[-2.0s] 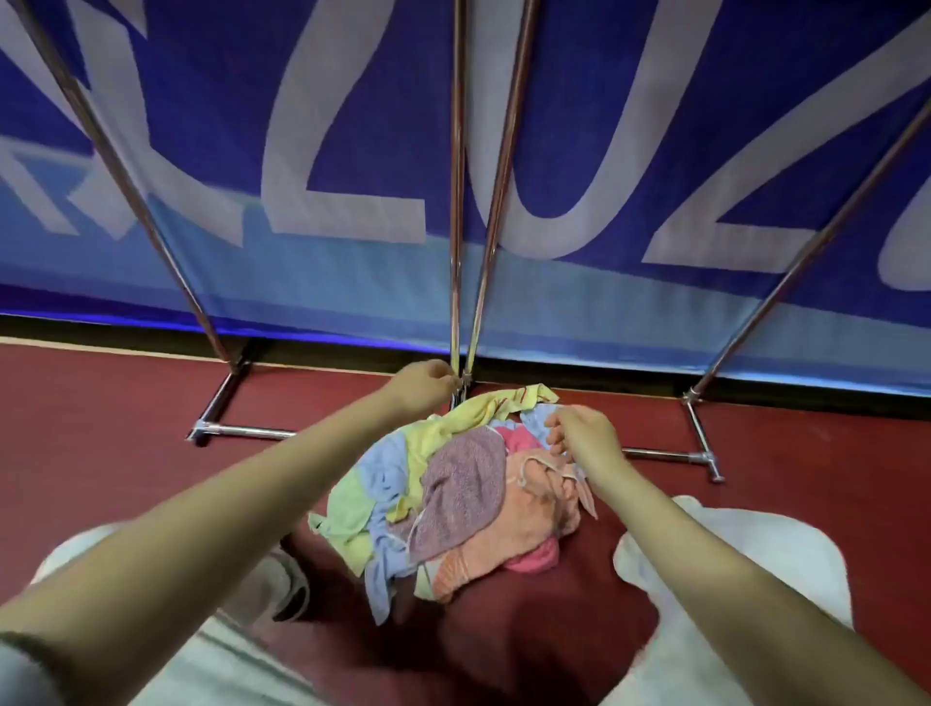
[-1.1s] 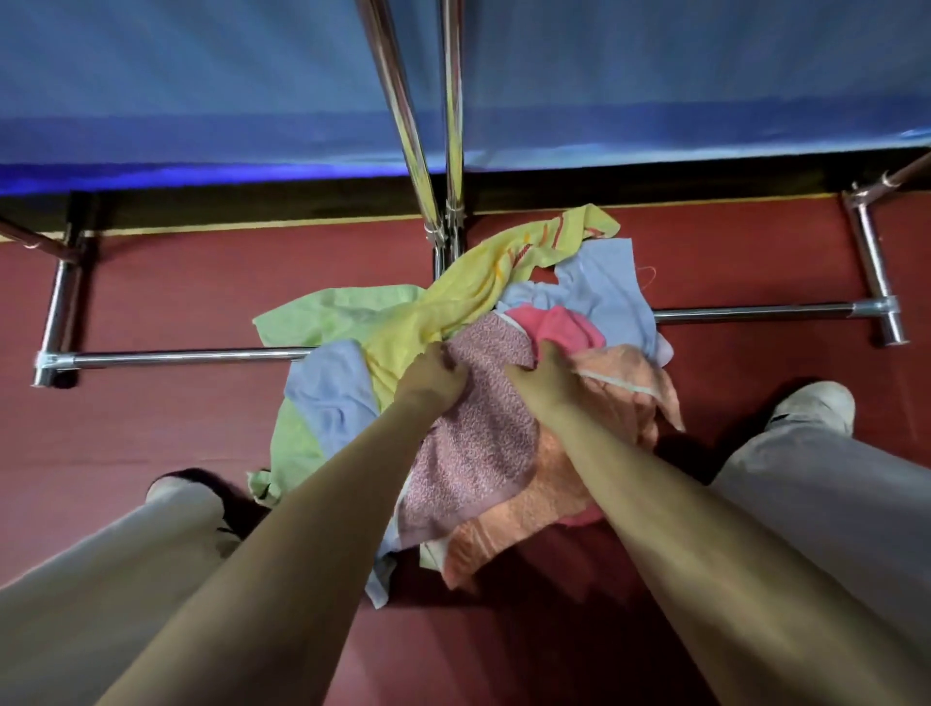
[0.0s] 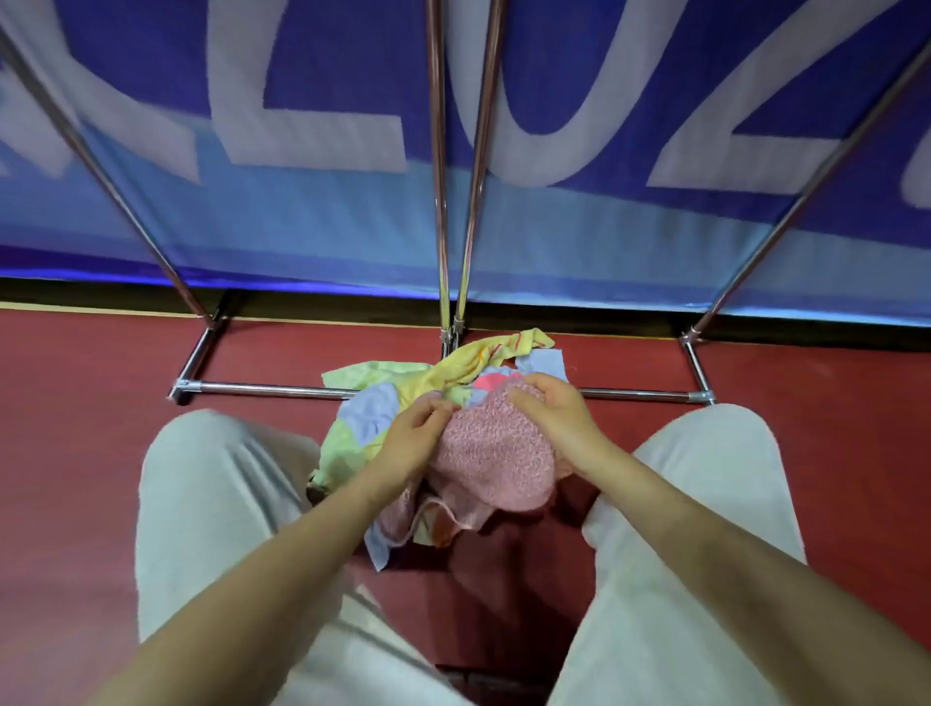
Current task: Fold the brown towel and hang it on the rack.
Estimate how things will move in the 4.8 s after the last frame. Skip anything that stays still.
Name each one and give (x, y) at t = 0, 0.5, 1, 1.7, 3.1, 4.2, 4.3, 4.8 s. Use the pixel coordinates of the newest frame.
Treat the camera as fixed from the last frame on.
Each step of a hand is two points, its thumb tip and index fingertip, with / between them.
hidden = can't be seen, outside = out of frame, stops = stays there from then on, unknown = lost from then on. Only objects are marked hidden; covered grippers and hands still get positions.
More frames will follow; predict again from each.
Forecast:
pinkish-brown speckled towel: (483, 460) (484, 493) (462, 464) (500, 484) (467, 494) (496, 482) (499, 480) (472, 493)
left hand: (448, 405)/(460, 414) (451, 444)/(457, 443) (529, 448)/(545, 442) (481, 422)/(481, 436) (464, 410)/(463, 422) (448, 478)/(420, 482) (453, 475)/(429, 476) (438, 423)/(448, 441)
right hand: (508, 392)/(503, 389) (495, 416)/(496, 420) (549, 433)/(525, 419) (545, 445)/(547, 455) (482, 412)/(465, 392) (568, 411)/(568, 418) (577, 413)/(576, 417) (539, 431)/(538, 439)

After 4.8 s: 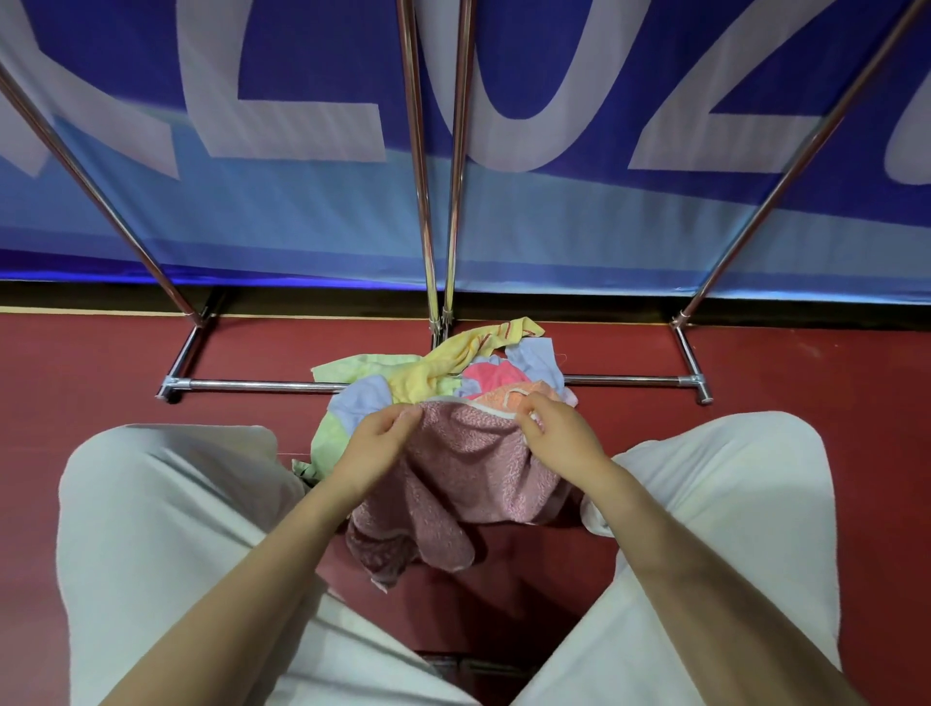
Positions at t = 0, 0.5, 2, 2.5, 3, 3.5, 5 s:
pinkish-brown speckled towel: (454, 477) (445, 476) (511, 446) (531, 422) (480, 412) (471, 441) (471, 457)
left hand: (418, 409)/(429, 426) (417, 413)/(428, 413) (429, 429)/(394, 442) (398, 405)/(383, 429) (353, 382)/(366, 382) (391, 386)/(406, 392) (443, 374)/(473, 386)
right hand: (521, 414)/(520, 423) (462, 410)/(458, 388) (563, 402)/(559, 401) (606, 379)/(594, 383) (585, 378)/(575, 385) (545, 398)/(542, 392) (463, 393)/(461, 395)

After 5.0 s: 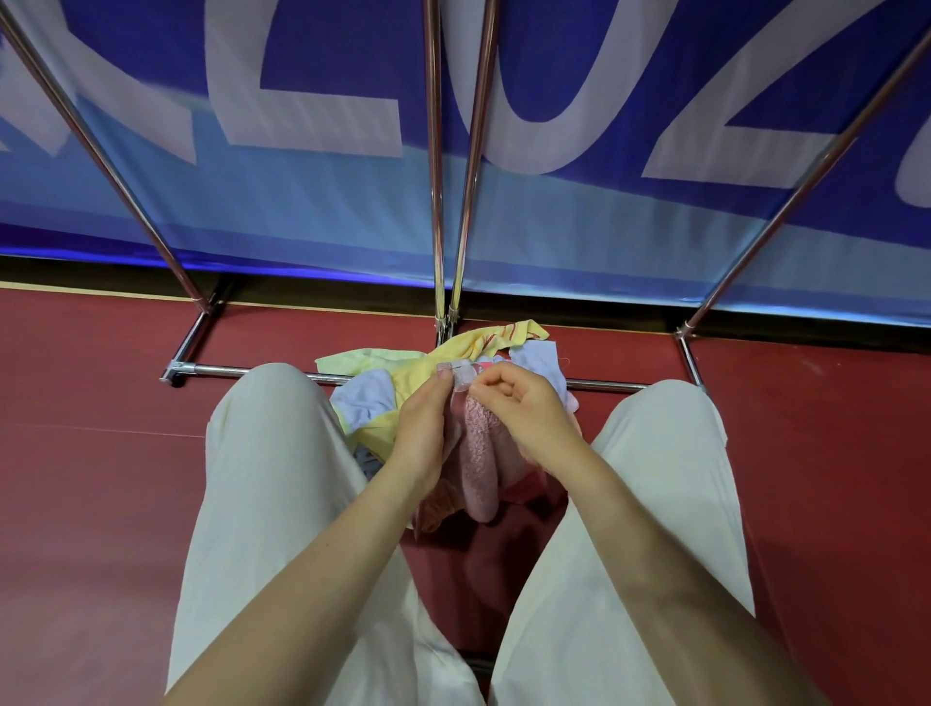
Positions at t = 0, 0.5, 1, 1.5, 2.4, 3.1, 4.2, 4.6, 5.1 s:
pinkish-brown speckled towel: (476, 451) (482, 458) (484, 467) (472, 465) (401, 467) (396, 432) (462, 440) (465, 431) (469, 443)
left hand: (451, 368)/(480, 381) (471, 383)/(491, 395) (478, 389)/(495, 403) (450, 376)/(465, 398) (318, 347)/(320, 371) (310, 355)/(324, 376) (302, 358)/(322, 369) (309, 355)/(328, 373) (342, 360)/(361, 382)
right hand: (471, 388)/(469, 389) (488, 372)/(485, 377) (487, 381)/(484, 386) (476, 386)/(472, 387) (472, 481)/(494, 500) (509, 464)/(512, 460) (581, 369)/(576, 374) (587, 368)/(584, 369) (586, 383)/(591, 382)

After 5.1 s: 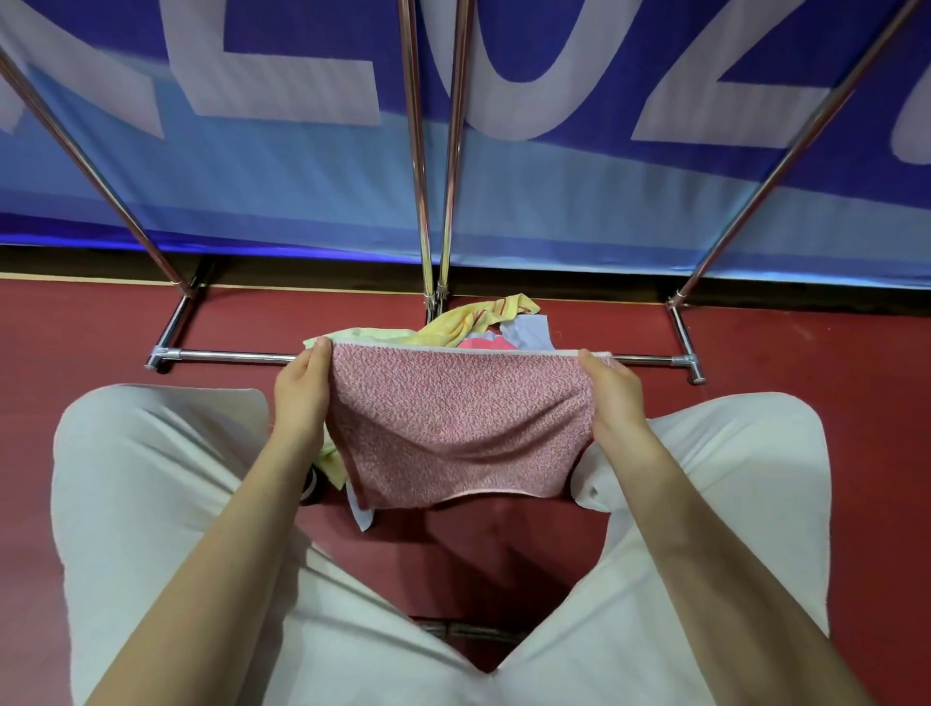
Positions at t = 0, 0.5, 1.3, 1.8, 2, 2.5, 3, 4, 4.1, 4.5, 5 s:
pinkish-brown speckled towel: (458, 419) (452, 409) (446, 425) (456, 418) (457, 425) (451, 426) (408, 421) (474, 439) (481, 440) (473, 437) (385, 414)
left hand: (323, 339)/(345, 361) (380, 348)/(399, 364) (419, 336)/(451, 345) (432, 333)/(442, 327) (431, 341)/(449, 336) (428, 348)/(440, 339) (357, 332)/(376, 329) (412, 357)/(437, 367) (432, 363)/(454, 374) (452, 372)/(442, 394) (318, 320)/(337, 332)
right hand: (575, 355)/(580, 354) (519, 358)/(514, 377) (458, 343)/(446, 314) (452, 335)/(452, 335) (450, 342)/(449, 343) (460, 343)/(446, 341) (465, 383)/(475, 394) (483, 354)/(472, 366) (478, 357)/(464, 361) (481, 354)/(469, 365) (447, 474)/(462, 478)

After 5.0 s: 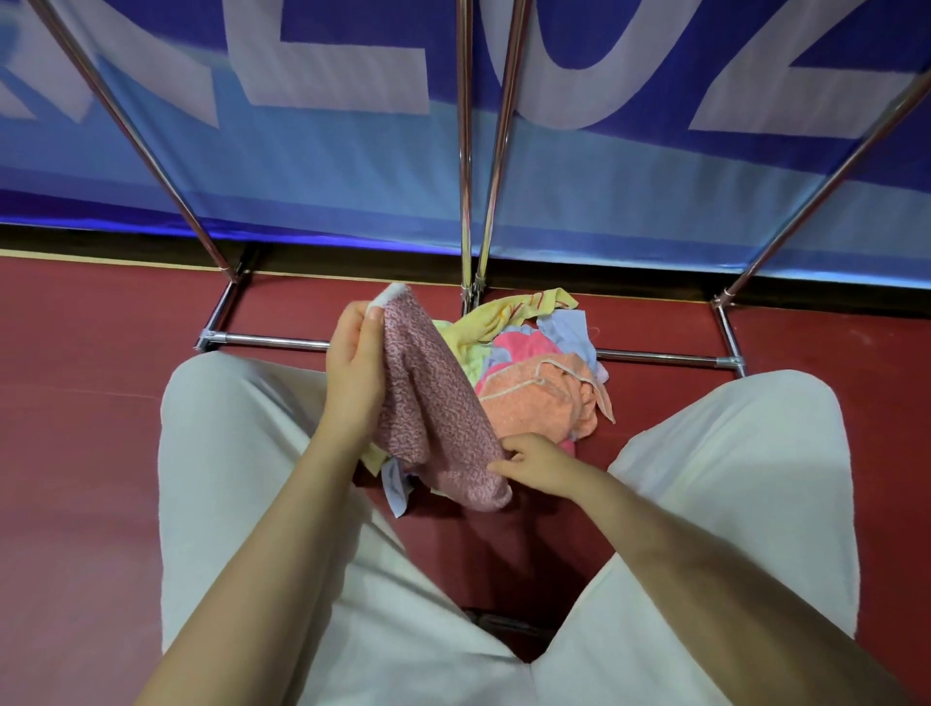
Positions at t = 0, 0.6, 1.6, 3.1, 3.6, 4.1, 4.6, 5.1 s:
pinkish-brown speckled towel: (433, 405) (430, 423) (530, 439) (483, 401) (477, 396) (488, 417) (451, 379) (440, 382)
left hand: (376, 309)/(394, 322) (357, 317)/(374, 314) (482, 396)/(486, 369) (451, 337)/(481, 339) (440, 323)/(459, 310) (457, 341)/(468, 314) (422, 313)/(424, 287) (323, 300)/(316, 281)
right hand: (489, 467)/(504, 472) (523, 458)/(531, 463) (545, 353)/(537, 336) (483, 344)/(468, 336) (475, 341)/(489, 312) (490, 334)/(485, 330) (455, 421)/(457, 409) (487, 366)/(479, 364)

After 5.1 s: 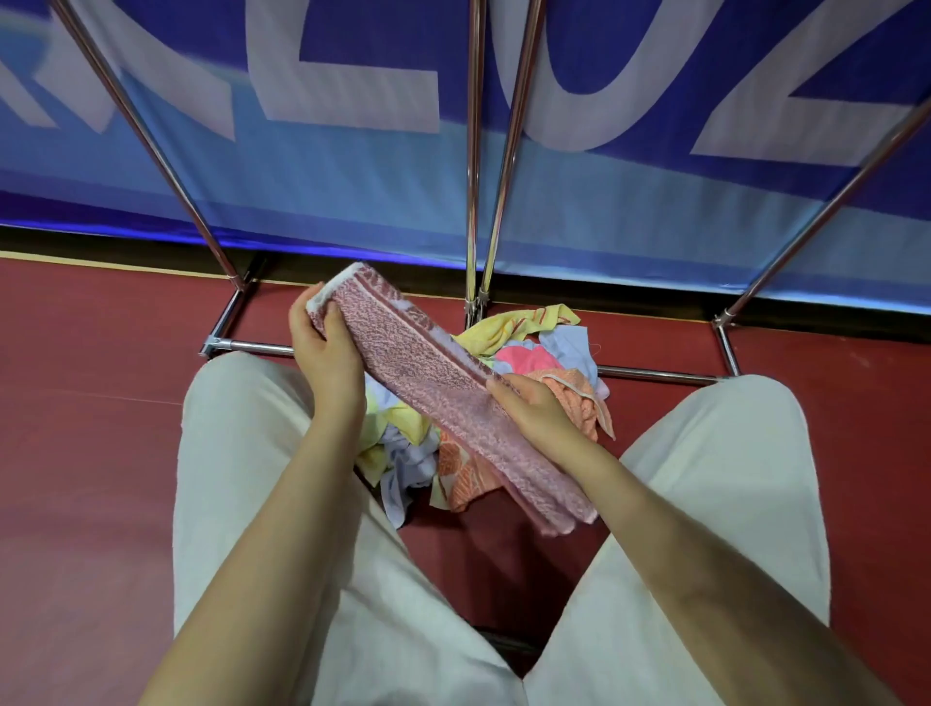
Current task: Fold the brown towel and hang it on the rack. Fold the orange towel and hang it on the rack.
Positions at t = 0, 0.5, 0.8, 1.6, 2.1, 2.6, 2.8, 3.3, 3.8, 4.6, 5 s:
pinkish-brown speckled towel: (444, 393) (414, 263) (343, 89) outside outside outside outside outside outside hidden hidden
left hand: (332, 309)/(326, 291) (298, 177)/(287, 144) outside outside outside outside outside outside outside (424, 262)/(441, 264) (472, 380)/(479, 382)
right hand: (491, 378)/(482, 376) (475, 280)/(473, 286) (333, 11)/(342, 34) outside outside outside outside outside outside (535, 302)/(525, 313) (536, 387)/(533, 388)

